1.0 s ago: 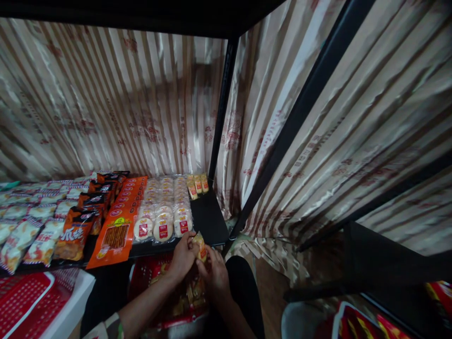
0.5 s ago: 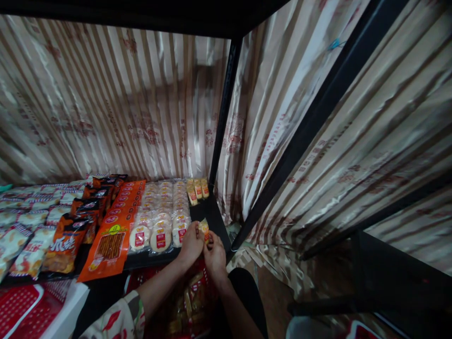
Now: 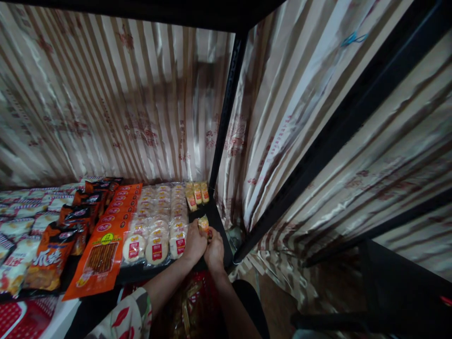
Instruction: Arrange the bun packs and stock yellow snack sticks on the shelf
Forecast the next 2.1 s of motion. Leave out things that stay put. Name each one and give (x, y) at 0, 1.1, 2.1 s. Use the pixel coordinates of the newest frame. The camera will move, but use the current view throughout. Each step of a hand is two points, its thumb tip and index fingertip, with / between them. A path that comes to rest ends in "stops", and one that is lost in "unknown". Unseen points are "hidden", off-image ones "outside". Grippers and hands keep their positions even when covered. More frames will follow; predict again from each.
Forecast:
yellow snack stick pack: (204, 226) (203, 200) (201, 197)
left hand: (201, 231)/(200, 220) (195, 212)/(197, 205) (198, 209)/(201, 206)
right hand: (207, 237)/(207, 228) (204, 207)/(207, 202) (202, 206)/(203, 202)

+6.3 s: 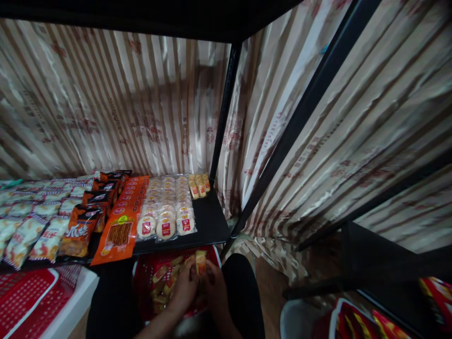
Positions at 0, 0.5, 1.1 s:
yellow snack stick pack: (201, 264) (203, 247) (207, 230)
left hand: (193, 268)/(198, 262) (197, 256)/(201, 248) (203, 238)/(204, 229)
right hand: (205, 270)/(204, 261) (207, 254)/(206, 244) (208, 239)/(209, 228)

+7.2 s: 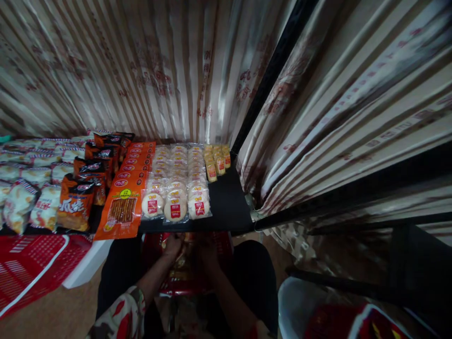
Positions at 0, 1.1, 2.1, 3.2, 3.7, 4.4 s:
yellow snack stick pack: hidden (200, 252) (222, 226) (227, 193) (228, 176) (224, 168)
left hand: (183, 235)/(183, 235) (196, 252)/(201, 246) (220, 227)/(219, 216) (226, 201)/(227, 189) (229, 186)/(227, 178) (224, 177)/(221, 171)
right hand: (200, 244)/(196, 242) (206, 264)/(202, 249) (221, 237)/(223, 224) (229, 200)/(229, 190) (230, 186)/(231, 177) (227, 176)/(228, 168)

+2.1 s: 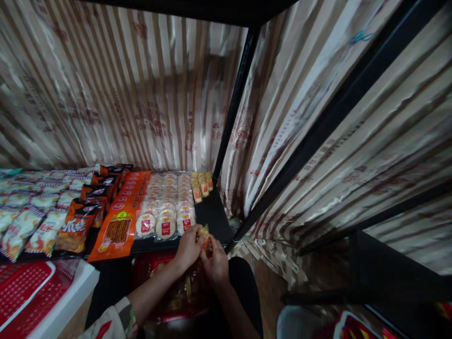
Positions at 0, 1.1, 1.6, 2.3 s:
yellow snack stick pack: (205, 236) (209, 209) (210, 196) (207, 190)
left hand: (202, 235)/(202, 228) (208, 215)/(209, 206) (210, 203)/(209, 197) (207, 197)/(204, 192)
right hand: (204, 247)/(206, 236) (211, 216)/(211, 207) (212, 204)/(213, 197) (210, 197)/(210, 190)

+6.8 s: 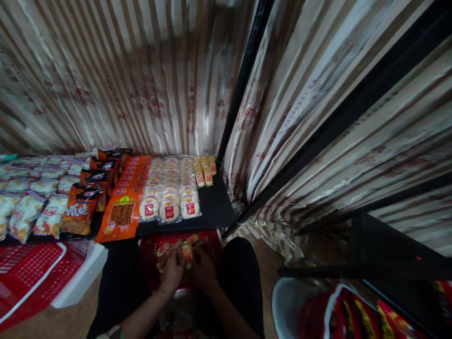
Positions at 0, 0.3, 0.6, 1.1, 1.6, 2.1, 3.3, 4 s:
yellow snack stick pack: (187, 254) (195, 241) (205, 230) (214, 213) (218, 200) (221, 186) (217, 173) (217, 172)
left hand: (181, 258)/(183, 257) (194, 247)/(193, 247) (202, 233)/(202, 233) (208, 215)/(211, 215) (212, 203)/(214, 202) (218, 189)/(220, 188) (217, 182)/(216, 179) (216, 182)/(217, 179)
right hand: (195, 261)/(190, 250) (203, 249)/(199, 240) (211, 236)/(208, 227) (215, 220)/(217, 208) (219, 206)/(221, 198) (221, 193)/(224, 185) (217, 178)/(220, 172) (218, 182)/(218, 174)

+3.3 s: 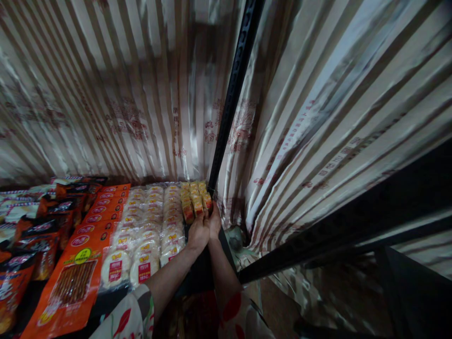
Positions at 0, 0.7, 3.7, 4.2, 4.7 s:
right hand: (208, 211)/(211, 202) (209, 216)/(209, 205) (171, 303)/(170, 304) (176, 313)/(174, 310) (183, 319)/(181, 313)

